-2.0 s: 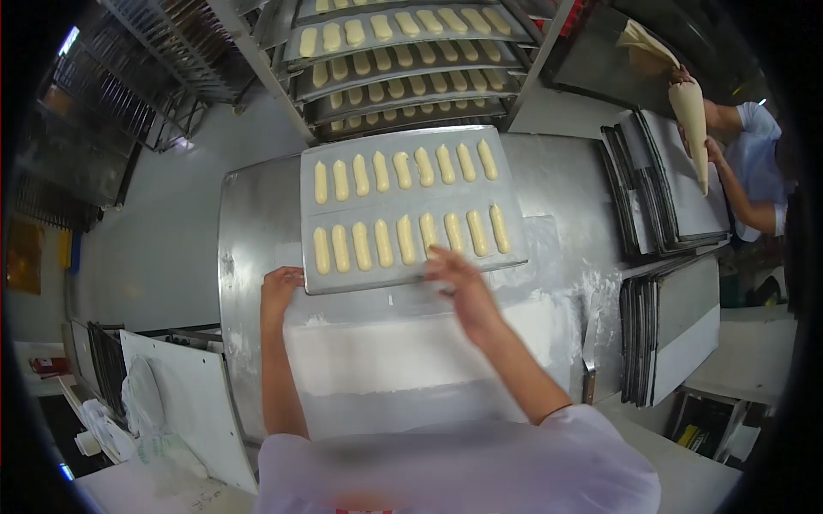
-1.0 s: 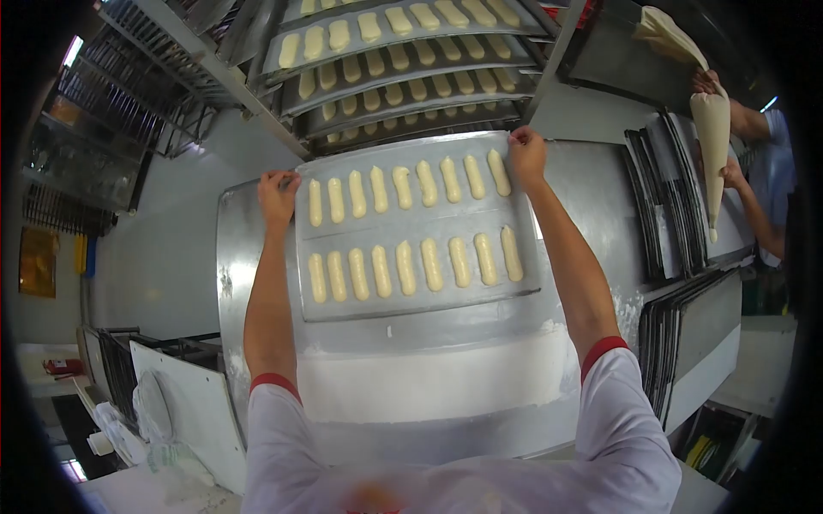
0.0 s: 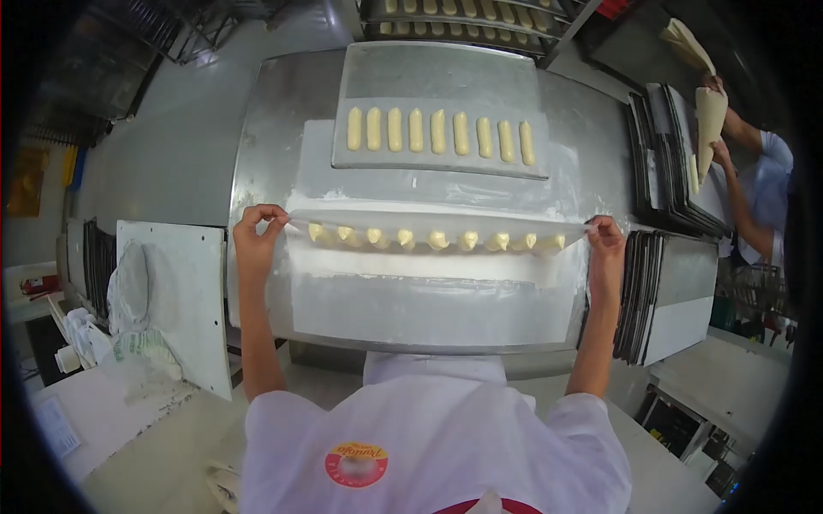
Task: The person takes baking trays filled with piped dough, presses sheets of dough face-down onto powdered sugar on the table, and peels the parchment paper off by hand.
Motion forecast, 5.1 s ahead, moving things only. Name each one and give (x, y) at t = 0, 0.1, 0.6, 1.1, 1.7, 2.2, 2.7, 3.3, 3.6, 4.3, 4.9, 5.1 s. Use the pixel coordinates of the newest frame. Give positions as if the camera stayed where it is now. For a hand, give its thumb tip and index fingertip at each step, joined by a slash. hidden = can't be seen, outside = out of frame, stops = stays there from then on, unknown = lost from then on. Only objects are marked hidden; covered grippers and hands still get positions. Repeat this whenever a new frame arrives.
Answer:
parchment sheet with piped dough: (437, 235) (435, 242) (428, 252) (428, 250) (429, 249) (432, 249) (436, 248) (438, 247) (433, 245) (435, 244) (436, 232) (444, 128)
left hand: (286, 218)/(282, 216) (285, 233)/(282, 230) (303, 264)/(303, 266) (309, 255)/(305, 257) (308, 236)/(303, 238) (318, 241)/(311, 242) (312, 237)/(306, 237) (310, 236)/(304, 236) (320, 235)/(314, 234) (324, 212)/(316, 207) (279, 216)/(272, 210) (298, 106)/(290, 106)
right hand: (588, 227)/(592, 227) (584, 245)/(587, 245) (544, 278)/(549, 275) (541, 262)/(544, 258) (548, 247)/(549, 246) (545, 250)/(548, 250) (560, 249)/(562, 251) (565, 249)/(566, 250) (550, 249)/(551, 250) (550, 226)/(551, 227) (585, 236)/(589, 237) (596, 141)/(597, 144)

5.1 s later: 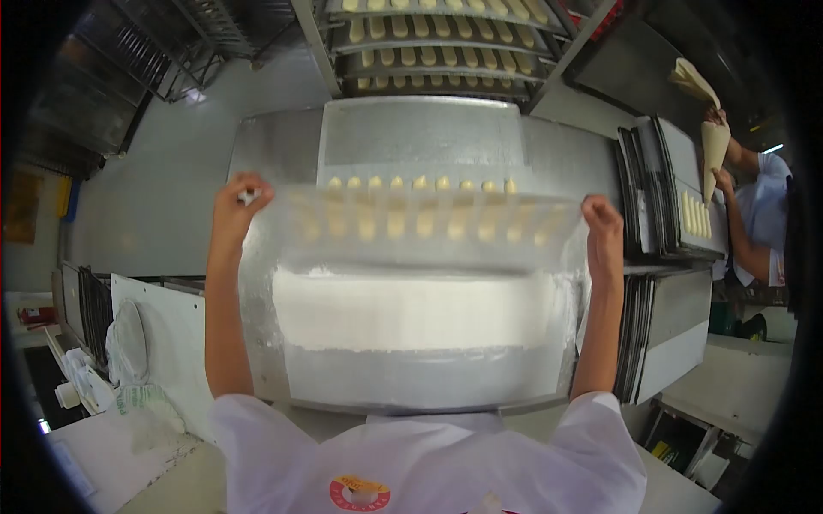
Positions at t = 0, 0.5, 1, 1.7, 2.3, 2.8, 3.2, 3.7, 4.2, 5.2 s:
parchment sheet with piped dough: (422, 218) (422, 128) stops
parchment sheet with piped dough: (420, 190) (420, 190) (423, 200) (420, 258) (396, 330) (400, 329) (400, 333) (393, 344) stops
left hand: (273, 196)/(265, 196) (319, 154)/(317, 150) (320, 172)/(319, 168) (290, 247)/(276, 231) (286, 332)/(276, 323) (298, 340)/(297, 343) (299, 324)/(293, 325) (286, 321)/(281, 320) (291, 316)/(285, 314) (295, 314)/(290, 312)
right hand: (583, 210)/(584, 212) (524, 153)/(525, 150) (534, 169)/(536, 170) (575, 240)/(577, 240) (540, 343)/(544, 343) (521, 340)/(527, 329) (524, 314)/(525, 313) (540, 317)/(540, 316) (533, 316)/(536, 317) (524, 313)/(525, 316)

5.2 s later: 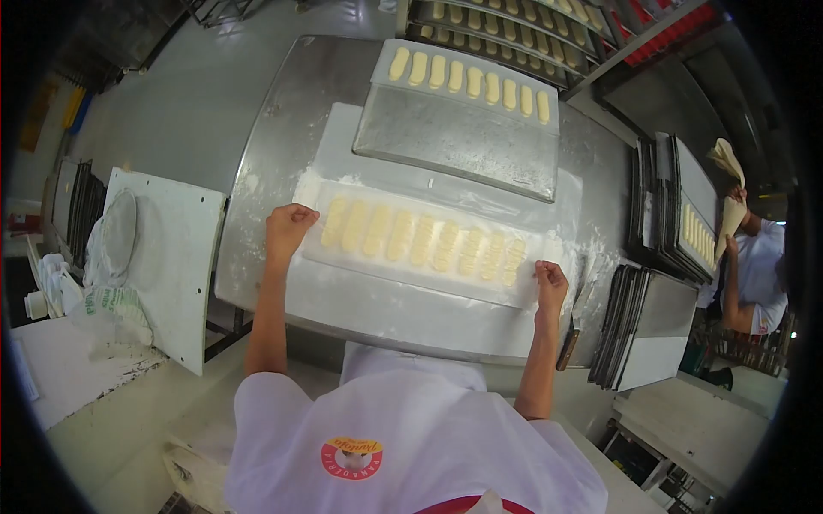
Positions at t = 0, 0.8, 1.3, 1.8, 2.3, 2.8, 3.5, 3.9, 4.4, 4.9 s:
metal baking tray: (462, 120) (462, 120) (462, 120) (462, 120) (461, 114) (480, 96) outside outside outside outside
parchment sheet with piped dough: (423, 242) (422, 242) (422, 266) (469, 119) (452, 144) outside stops
left hand: (317, 215)/(311, 214) (326, 190)/(319, 185) (292, 228)/(287, 222) (349, 104)/(346, 98) (350, 141)/(345, 139) (348, 112)/(352, 111) outside outside outside (422, 215)/(416, 153)
right hand: (537, 263)/(537, 268) (539, 243)/(540, 245) (557, 287)/(563, 288) (587, 181)/(589, 180) (552, 199)/(557, 194) (599, 204)/(595, 189) (676, 98)/(663, 92) (641, 141)/(656, 131) (603, 304)/(623, 294) (595, 347)/(613, 336)

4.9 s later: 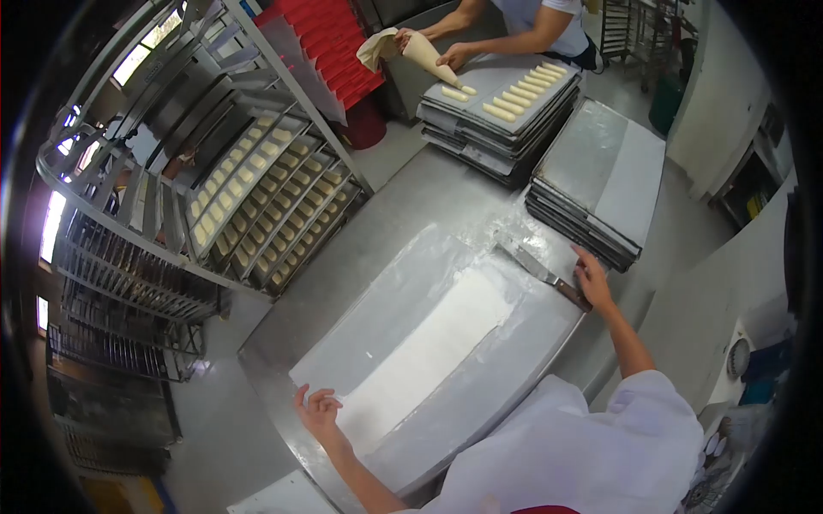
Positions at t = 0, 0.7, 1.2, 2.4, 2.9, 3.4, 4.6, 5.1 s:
left hand: (338, 403)/(305, 384) (513, 338)/(513, 318) (549, 329)/(555, 315) (535, 340)/(545, 324) stops

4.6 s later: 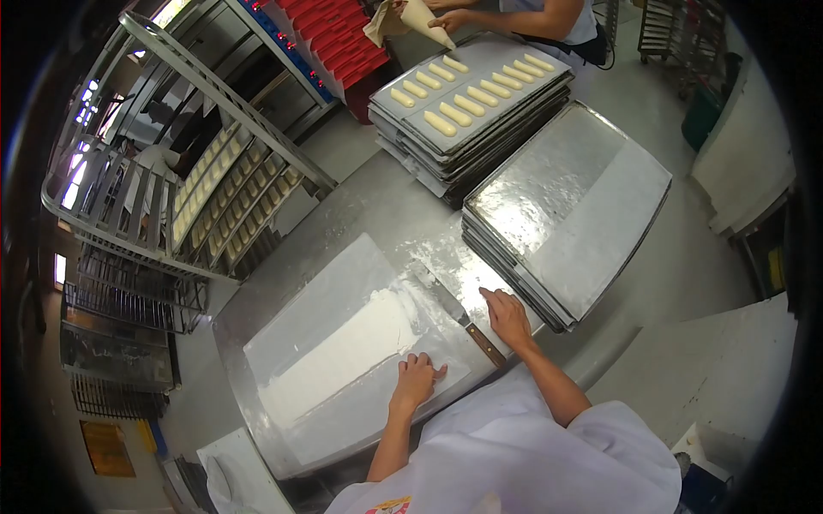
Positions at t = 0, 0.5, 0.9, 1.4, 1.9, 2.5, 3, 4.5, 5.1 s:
left hand: (430, 381)/(447, 368) (428, 381)/(447, 368) (429, 383)/(446, 369) (429, 382)/(447, 369) (426, 380)/(447, 368) (424, 380)/(446, 368) (423, 378)/(446, 369) (423, 380)/(435, 369) (428, 363)/(439, 352)

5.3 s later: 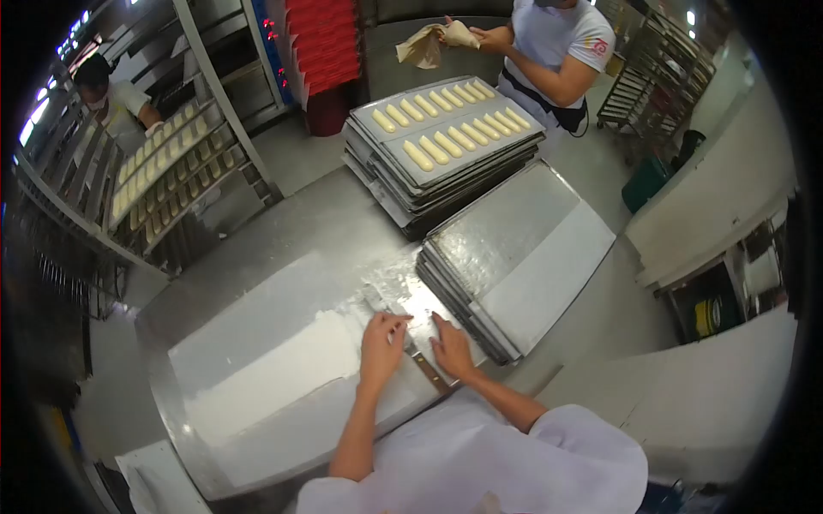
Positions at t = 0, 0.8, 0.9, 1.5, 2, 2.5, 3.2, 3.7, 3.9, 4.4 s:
metal baking tray with piped dough: (446, 122) (449, 128) (449, 128) (452, 117) (451, 114) (334, 179) (229, 292) stops
left hand: (405, 327)/(410, 316) (435, 180)/(435, 183) (434, 180)/(433, 183) (432, 158)/(430, 164) (424, 168)/(414, 169) (253, 308)/(253, 303) (185, 370)/(185, 367) (187, 367)/(188, 364) (169, 333)/(169, 333) (170, 285)/(169, 288)
right hand: (433, 340)/(436, 315) (542, 129)/(542, 131) (540, 129)/(540, 132) (529, 128)/(523, 130) (501, 121)/(490, 117) (362, 212)/(365, 194) (228, 320)/(235, 309) (230, 309)/(242, 298) (252, 227)/(251, 222) (270, 212)/(267, 210)

